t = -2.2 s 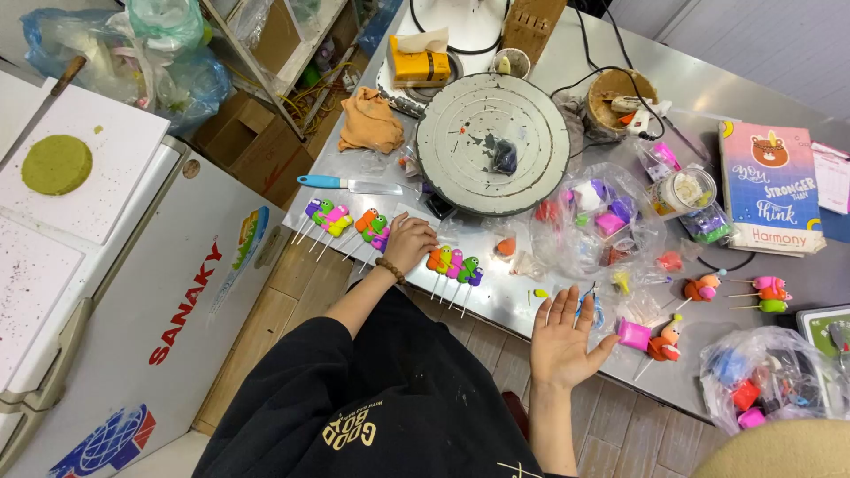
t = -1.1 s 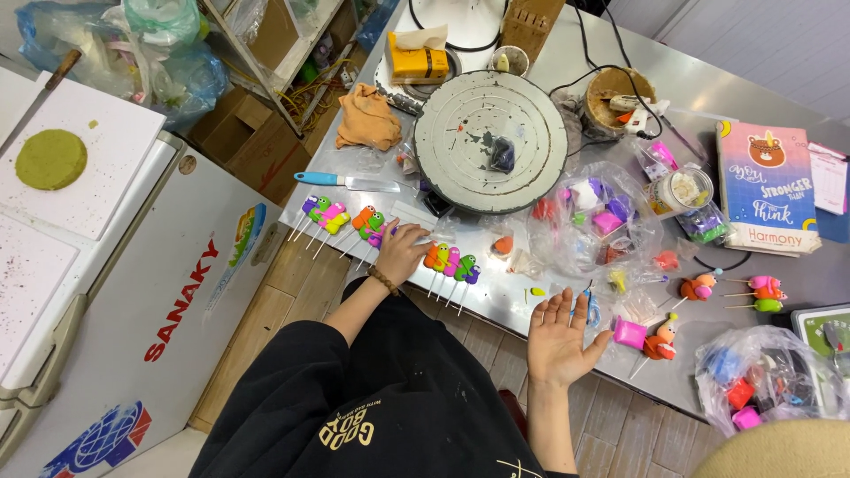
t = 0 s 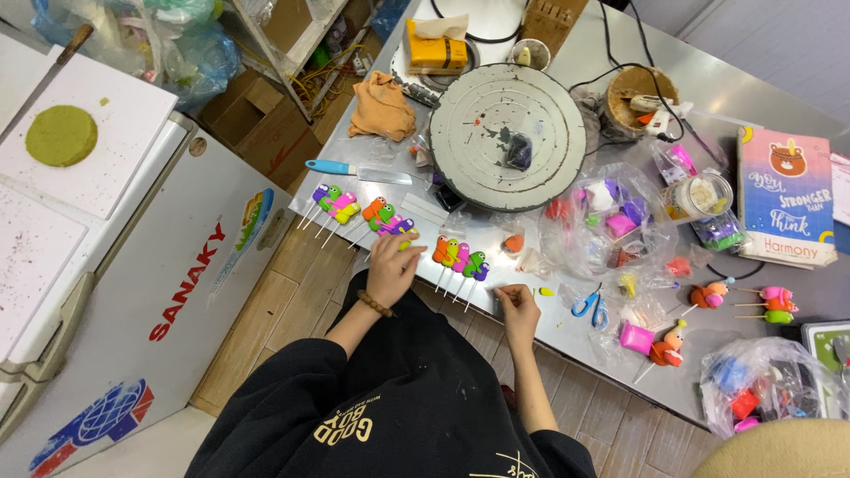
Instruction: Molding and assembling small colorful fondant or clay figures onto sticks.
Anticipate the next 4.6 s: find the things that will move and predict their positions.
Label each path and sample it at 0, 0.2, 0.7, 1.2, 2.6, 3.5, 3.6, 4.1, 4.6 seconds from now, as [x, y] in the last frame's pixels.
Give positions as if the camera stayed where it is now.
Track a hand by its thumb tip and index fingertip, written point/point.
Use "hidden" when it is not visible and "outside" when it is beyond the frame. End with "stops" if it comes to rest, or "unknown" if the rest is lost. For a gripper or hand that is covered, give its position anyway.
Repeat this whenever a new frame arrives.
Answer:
left hand: [417, 254]/[425, 249] [452, 285]/[457, 282] [484, 310]/[482, 307] [503, 320]/[498, 316] [500, 325]/[493, 319] [464, 285]/[465, 281] [452, 258]/[451, 256] [451, 242]/[446, 241] [449, 242]/[446, 240]
right hand: [496, 292]/[503, 291] [498, 292]/[511, 280] [487, 314]/[494, 286] [517, 296]/[496, 279] [532, 297]/[506, 278] [536, 304]/[513, 288] [537, 309]/[515, 294] [530, 321]/[512, 309] [525, 320]/[507, 309]

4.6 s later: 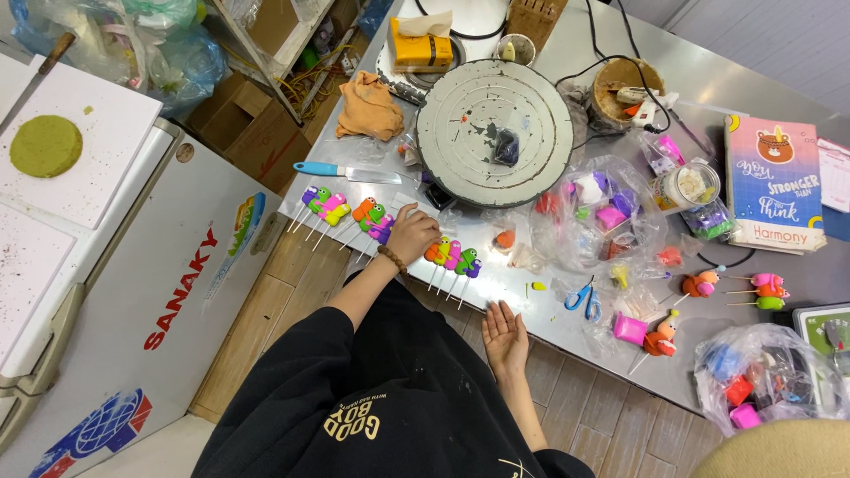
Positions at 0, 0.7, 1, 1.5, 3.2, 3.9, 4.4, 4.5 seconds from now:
black fondant in clear plastic bag: [506, 147] [506, 147] [506, 147] [506, 147] [506, 147] [422, 186] [398, 206] [401, 210]
left hand: [443, 236]/[439, 235] [446, 257]/[443, 234] [444, 257]/[442, 236] [444, 261]/[442, 236] [275, 291]/[307, 288] [368, 212]/[362, 159] [344, 219]/[347, 195] [347, 211]/[346, 194]
right hand: [521, 312]/[503, 302] [523, 311]/[505, 300] [522, 310]/[504, 300] [522, 310]/[504, 299] [513, 168]/[524, 164] [425, 185]/[445, 163] [402, 226]/[413, 194] [396, 221]/[411, 198]

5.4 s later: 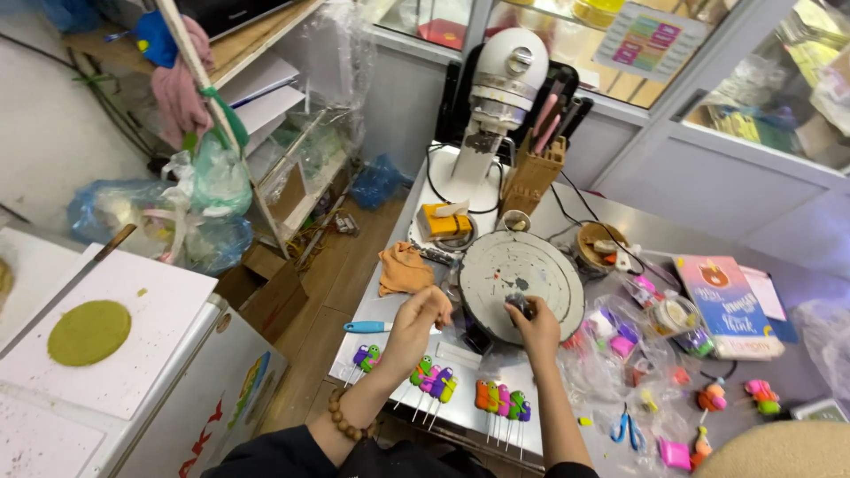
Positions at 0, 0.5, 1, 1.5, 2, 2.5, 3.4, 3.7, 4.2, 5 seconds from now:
tiny piece of black fondant: hidden [484, 330] [521, 382] [617, 447] hidden hidden hidden hidden hidden [624, 460]
left hand: [438, 294]/[447, 319] [487, 336]/[483, 318] [516, 384]/[531, 381] [604, 440]/[615, 430] [583, 435]/[581, 426] [633, 445]/[629, 437] outside outside outside [651, 470]/[646, 456]
right hand: [506, 309]/[524, 305] [491, 335]/[474, 336] [514, 397]/[509, 391] [594, 441]/[587, 443] outside outside outside/[679, 470] outside outside [589, 450]/[585, 452]

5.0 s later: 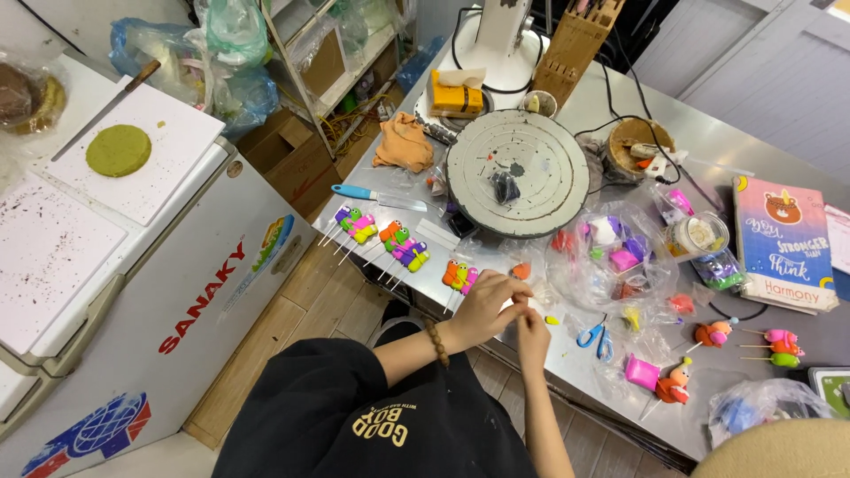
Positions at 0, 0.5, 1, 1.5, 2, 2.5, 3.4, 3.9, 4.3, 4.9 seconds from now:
tiny piece of black fondant: [522, 304] [516, 306] hidden hidden hidden hidden hidden [539, 296] stops
left hand: [531, 306]/[530, 293] [518, 306]/[517, 287] [561, 337]/[566, 329] [573, 364]/[584, 351] [575, 406]/[598, 363] [573, 412]/[601, 358] [571, 423]/[599, 363] [580, 430]/[613, 373] [581, 424]/[614, 363] [584, 420]/[613, 349]
right hand: [520, 313]/[517, 316] [509, 310]/[518, 309] [625, 327]/[586, 275] [652, 360]/[638, 300] [666, 367]/[649, 298] [686, 386]/[670, 311] [693, 391]/[673, 318] stops

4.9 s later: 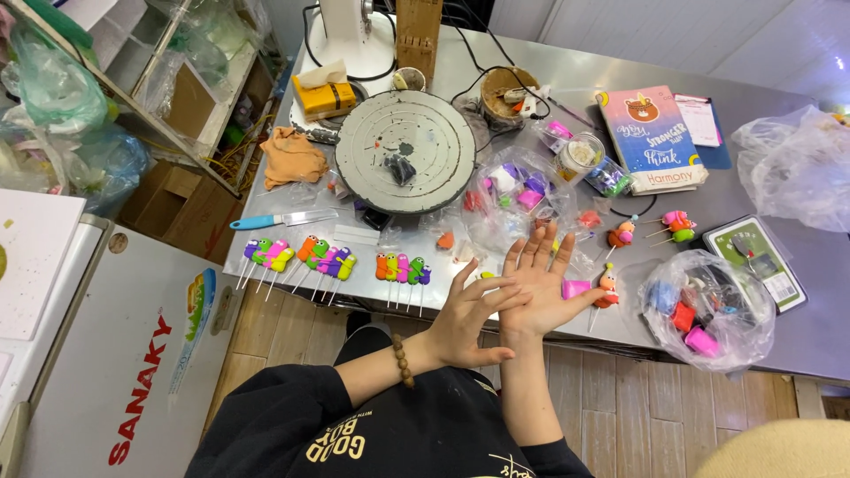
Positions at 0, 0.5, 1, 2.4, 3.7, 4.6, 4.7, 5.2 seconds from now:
tiny piece of black fondant: [451, 264] [451, 264] [451, 264] [451, 264] [451, 264] [459, 301] [465, 302] [457, 282]
left hand: [518, 359]/[521, 286] [513, 339]/[513, 280] [506, 304]/[502, 260] [432, 274]/[437, 245] [413, 266]/[423, 248] [460, 310]/[461, 308] [464, 311]/[463, 311] [445, 279]/[443, 288]
right hand: [607, 295]/[572, 238] [605, 295]/[570, 239] [581, 289]/[545, 242] [548, 324]/[524, 305] [502, 299]/[502, 296] [459, 315]/[482, 300] [462, 318]/[487, 305] [457, 284]/[460, 283]

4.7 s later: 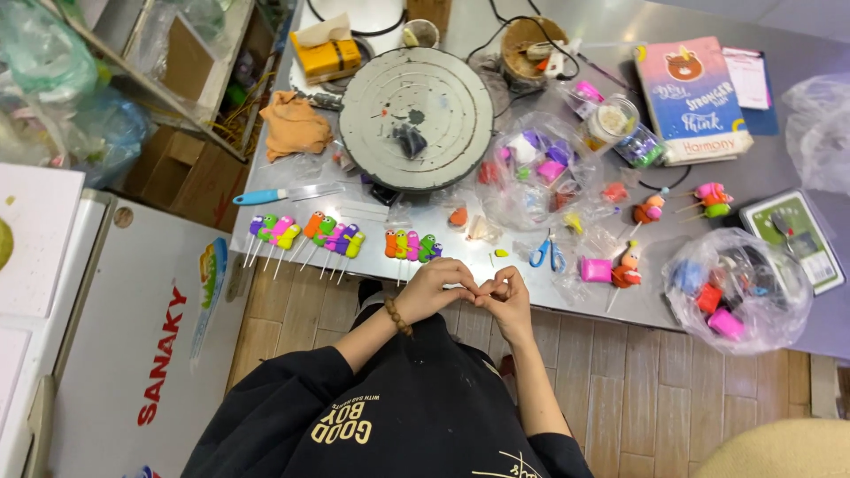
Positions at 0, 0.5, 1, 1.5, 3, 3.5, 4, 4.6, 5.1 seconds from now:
tiny piece of black fondant: [475, 295] [467, 263] hidden hidden hidden hidden hidden hidden hidden
left hand: [474, 296]/[473, 296] [453, 263]/[452, 273] [468, 275]/[476, 265] [502, 318]/[501, 289] [527, 358]/[536, 289] [525, 369]/[538, 293] [518, 358]/[538, 295] [530, 306]/[527, 290] [470, 279]/[465, 275]
right hand: [472, 299]/[498, 285] [466, 262]/[470, 261] [514, 241]/[490, 235] [554, 259]/[517, 229] [616, 304]/[581, 219] [626, 316]/[595, 224] [627, 304]/[587, 222] [610, 294]/[569, 224] [493, 274]/[473, 265]

